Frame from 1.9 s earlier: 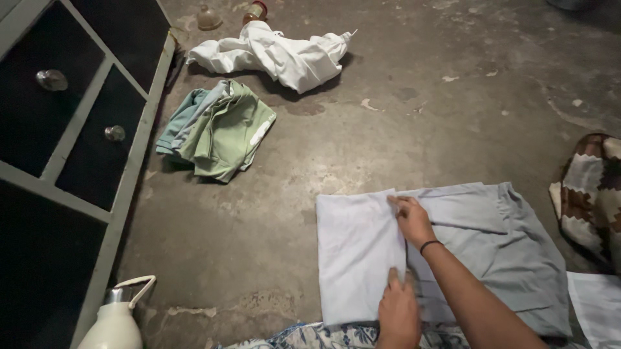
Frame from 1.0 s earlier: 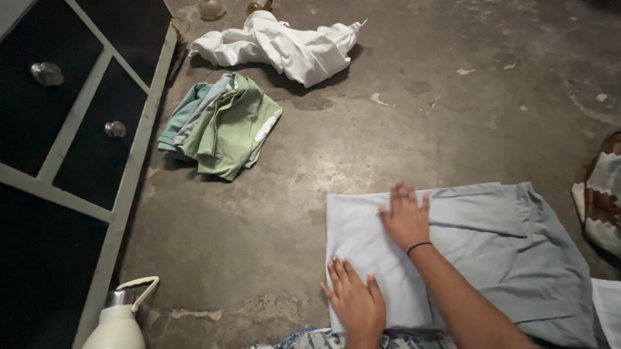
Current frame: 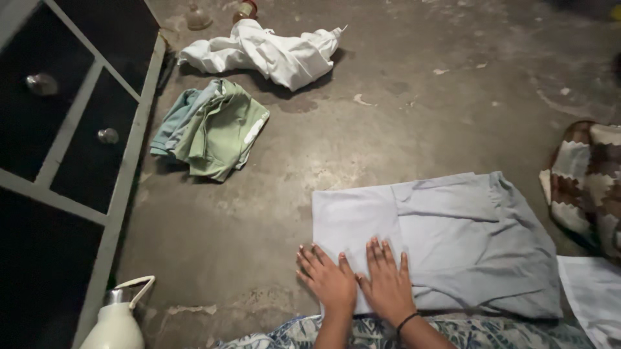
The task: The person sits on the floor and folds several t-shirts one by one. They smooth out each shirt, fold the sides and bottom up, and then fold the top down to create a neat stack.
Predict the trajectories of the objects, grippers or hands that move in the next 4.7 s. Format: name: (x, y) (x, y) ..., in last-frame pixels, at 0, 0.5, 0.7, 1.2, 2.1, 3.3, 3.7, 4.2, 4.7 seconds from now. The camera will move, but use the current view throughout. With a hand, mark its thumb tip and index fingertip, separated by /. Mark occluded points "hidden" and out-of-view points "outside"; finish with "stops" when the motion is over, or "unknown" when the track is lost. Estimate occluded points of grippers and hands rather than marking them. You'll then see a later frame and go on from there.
light grey printed t-shirt: (434, 247) (431, 242) (433, 243) (428, 250) (477, 254) (482, 254) (484, 244) (467, 248) (465, 247)
left hand: (342, 255)/(313, 244) (333, 262)/(306, 248) (336, 262)/(315, 252) (319, 215)/(301, 206) (386, 176)/(380, 179) (510, 189)/(485, 176) (472, 222)/(463, 198) (439, 248)/(422, 219) (432, 242)/(418, 239)
right hand: (359, 275)/(370, 242) (356, 267)/(366, 240) (358, 261)/(361, 241) (319, 317)/(331, 294) (453, 278)/(435, 257) (540, 288)/(526, 268) (518, 249)/(526, 221) (498, 255)/(518, 237) (500, 238)/(514, 231)

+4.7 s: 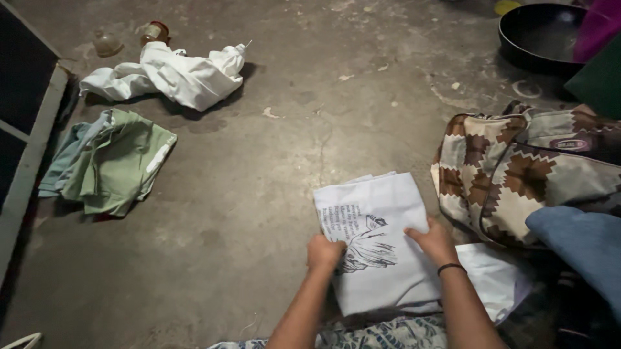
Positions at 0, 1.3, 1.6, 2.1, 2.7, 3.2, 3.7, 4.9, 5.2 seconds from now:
light grey printed t-shirt: (376, 244) (390, 248) (396, 259) (372, 247) (370, 249) (369, 251) (366, 248) (430, 249) outside
left hand: (343, 246)/(333, 244) (340, 254)/(335, 234) (326, 232)/(317, 215) (333, 253)/(315, 249) (332, 251)/(335, 250) (315, 258)/(299, 239) (350, 244)/(332, 221) (378, 235)/(382, 217) (618, 236)/(619, 172)
right hand: (407, 230)/(422, 221) (435, 243)/(436, 230) (436, 226)/(442, 207) (413, 244)/(433, 237) (402, 260)/(410, 241) (415, 261)/(432, 236) (361, 251)/(374, 223) (481, 247)/(512, 217) outside

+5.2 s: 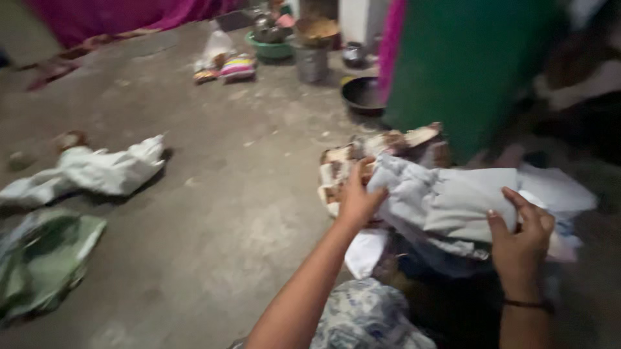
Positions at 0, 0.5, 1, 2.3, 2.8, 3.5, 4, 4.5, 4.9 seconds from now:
light grey printed t-shirt: (446, 206) (555, 207) (487, 221) hidden hidden hidden hidden hidden hidden
light green printed t-shirt: (47, 264) (47, 264) (47, 264) (47, 264) (47, 264) (3, 233) (157, 344) outside outside
left hand: (382, 193)/(373, 162) (476, 176)/(476, 157) (443, 201)/(435, 184) outside outside (61, 334)/(77, 326) outside/(103, 331) outside outside
right hand: (490, 217)/(506, 195) outside (531, 236)/(541, 220) (109, 344)/(103, 339) (54, 315)/(50, 309) (49, 215)/(50, 193) (194, 269)/(189, 253) (322, 299)/(320, 294) (358, 275)/(345, 273)

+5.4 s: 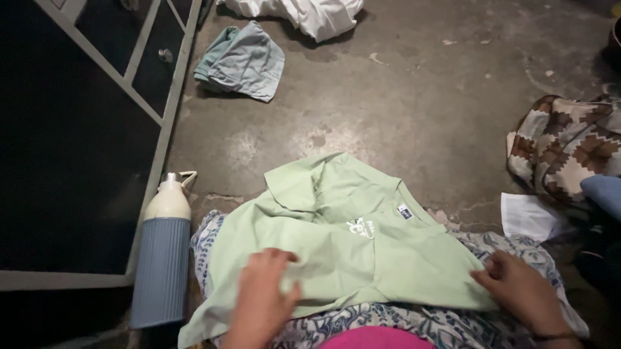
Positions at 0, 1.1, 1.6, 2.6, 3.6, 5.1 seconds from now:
light green printed t-shirt: (340, 252) (362, 198) (410, 111) (385, 129) outside (349, 171)
left hand: (296, 286)/(293, 261) (264, 227)/(265, 220) (266, 66)/(252, 40) (194, 71)/(188, 58) outside (235, 213)/(235, 211)
right hand: (473, 277)/(489, 274) (505, 183)/(509, 173) outside outside/(613, 63) outside (498, 213)/(503, 191)

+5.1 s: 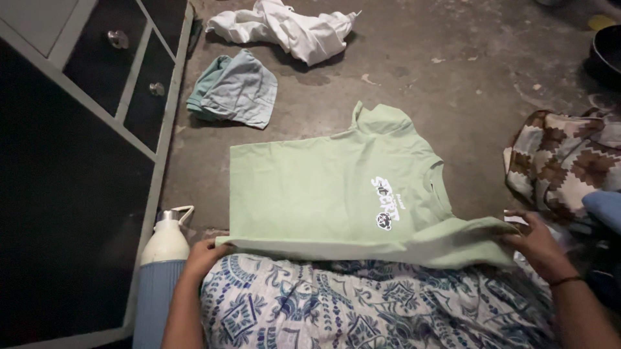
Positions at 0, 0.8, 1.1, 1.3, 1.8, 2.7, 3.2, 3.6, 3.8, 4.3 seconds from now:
light green printed t-shirt: (344, 199) (339, 199) (339, 199) (340, 196) (339, 171) (339, 178) (350, 159) (357, 155) (368, 146) (375, 160)
left hand: (227, 250)/(228, 247) (240, 257)/(235, 246) (238, 260)/(242, 253) (233, 255)/(236, 241) (217, 211)/(227, 195) (231, 215)/(235, 211) (221, 190)/(216, 176) (197, 164)/(199, 150) (150, 134)/(151, 121) (205, 77)/(202, 79)
right hand: (501, 239)/(504, 215) (445, 257)/(464, 232) (452, 255)/(453, 243) (461, 239)/(454, 236) (468, 211)/(465, 190) (438, 202)/(461, 183) (483, 168)/(483, 150) (522, 150)/(521, 139) (601, 109)/(597, 108) (596, 60)/(588, 69)

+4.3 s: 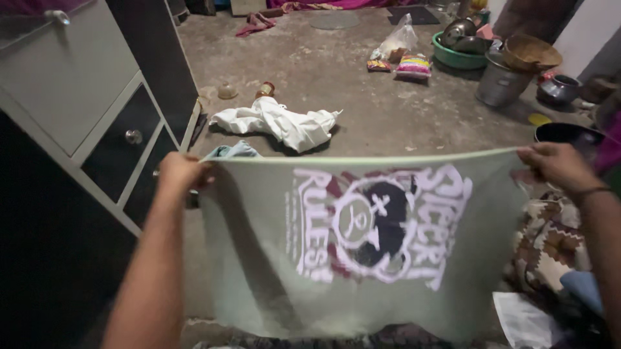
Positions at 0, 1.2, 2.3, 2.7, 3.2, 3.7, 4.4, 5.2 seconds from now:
light green printed t-shirt: (359, 238) (342, 251) (338, 243) (342, 240) (343, 258) stops
left hand: (209, 166)/(206, 168) (229, 329)/(225, 327) (259, 213)/(261, 203) (255, 219)/(257, 212) (269, 240)/(269, 233) (290, 240)/(282, 223) (355, 234)/(348, 221) (367, 217)/(357, 212)
right hand: (526, 153)/(523, 159) (461, 296)/(450, 292) (388, 185)/(397, 173) (408, 180)/(407, 179) (428, 228)/(426, 218) (403, 222)/(402, 213) (392, 209)/(388, 195) (409, 222)/(411, 226)

